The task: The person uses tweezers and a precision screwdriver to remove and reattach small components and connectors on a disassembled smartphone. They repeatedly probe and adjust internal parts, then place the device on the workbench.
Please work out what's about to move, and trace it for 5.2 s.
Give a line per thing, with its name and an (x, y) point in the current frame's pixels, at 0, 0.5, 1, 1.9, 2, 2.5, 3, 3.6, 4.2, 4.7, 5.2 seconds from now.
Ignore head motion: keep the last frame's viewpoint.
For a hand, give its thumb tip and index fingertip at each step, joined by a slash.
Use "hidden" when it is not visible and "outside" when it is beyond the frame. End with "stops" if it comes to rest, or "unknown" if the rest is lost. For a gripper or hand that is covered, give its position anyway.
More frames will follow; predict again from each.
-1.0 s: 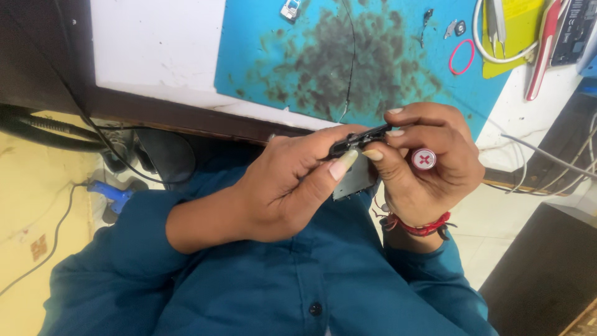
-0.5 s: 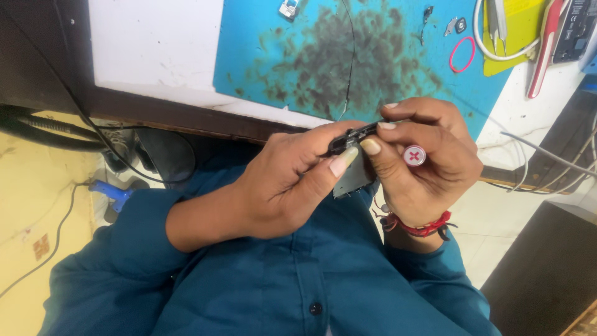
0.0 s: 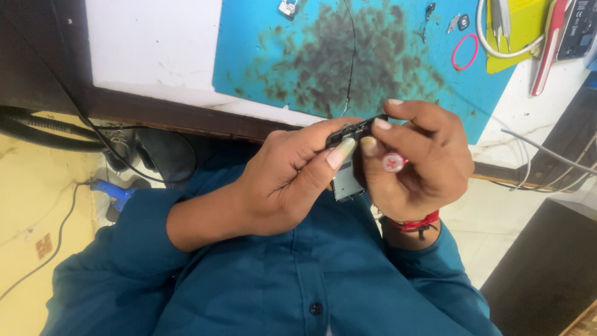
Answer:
smartphone frame with metal back plate: (352, 161) (356, 161) (352, 165) (349, 164) (348, 165) (343, 164) (340, 165) (336, 166) (344, 159) (339, 165) (340, 158)
red precision screwdriver: (394, 162) (428, 132) (421, 128) (420, 135) (418, 137) (418, 139) (411, 133) (399, 127) (403, 132) (407, 125) (412, 121)
left hand: (338, 152)/(366, 121) (342, 152)/(368, 121) (345, 145)/(369, 128) (345, 144)/(368, 132) (346, 146)/(369, 133) (340, 135)/(350, 139) (340, 133)/(351, 136) (334, 137)/(352, 133) (332, 167)/(354, 129) (327, 147)/(350, 129) (332, 152)/(355, 134)
right hand: (372, 129)/(389, 118) (378, 124)/(398, 109) (369, 124)/(405, 102) (372, 128)/(403, 116) (371, 129)/(402, 117) (385, 128)/(396, 121) (363, 133)/(394, 114) (355, 130)/(389, 108) (361, 131)/(391, 113) (358, 127)/(393, 107) (361, 126)/(391, 107)

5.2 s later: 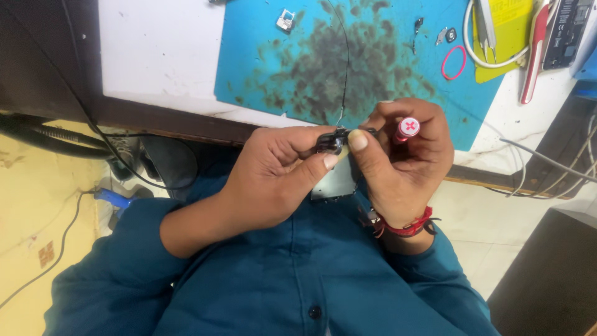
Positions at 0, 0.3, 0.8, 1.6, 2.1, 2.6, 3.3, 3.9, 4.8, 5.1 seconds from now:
red precision screwdriver: (407, 129) (405, 130) (403, 127) (404, 135) (402, 138) (382, 184) (373, 229) (380, 209) (388, 214) (386, 220)
small translucent tape strip: hidden hidden (335, 149) (337, 155) (334, 150) (336, 148) (354, 166) (352, 170) (350, 175) (350, 178)
left hand: (329, 159)/(352, 141) (327, 160)/(351, 135) (325, 158)/(349, 129) (326, 158)/(353, 139) (322, 155)/(349, 137) (323, 168)/(349, 132) (326, 181)/(356, 143) (330, 169)/(352, 136) (329, 183)/(352, 144) (329, 187)/(349, 149)
right hand: (358, 134)/(386, 115) (353, 135)/(388, 110) (352, 130)/(386, 108) (352, 136)/(388, 116) (352, 137)/(387, 117) (349, 150)/(368, 139) (349, 174)/(371, 191) (346, 170)/(365, 174) (352, 187)/(394, 173) (348, 185)/(391, 182)

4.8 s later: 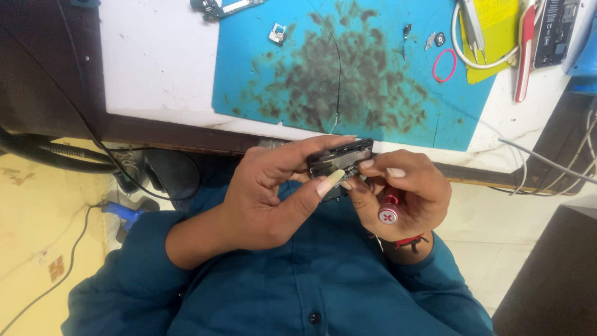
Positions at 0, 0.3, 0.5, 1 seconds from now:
smartphone frame with metal back plate: (338, 166) (340, 167) (339, 168) (329, 156)
red precision screwdriver: (388, 211) (386, 216) (380, 225) (404, 330)
small translucent tape strip: (348, 174) (347, 176) (342, 186) (356, 263)
left hand: (326, 181)/(346, 141) (325, 185)/(344, 146) (328, 186)/(349, 140) (299, 140)/(316, 115)
right hand: (351, 186)/(392, 169) (346, 184)/(389, 178) (347, 194)/(376, 187) (374, 235)/(411, 259)

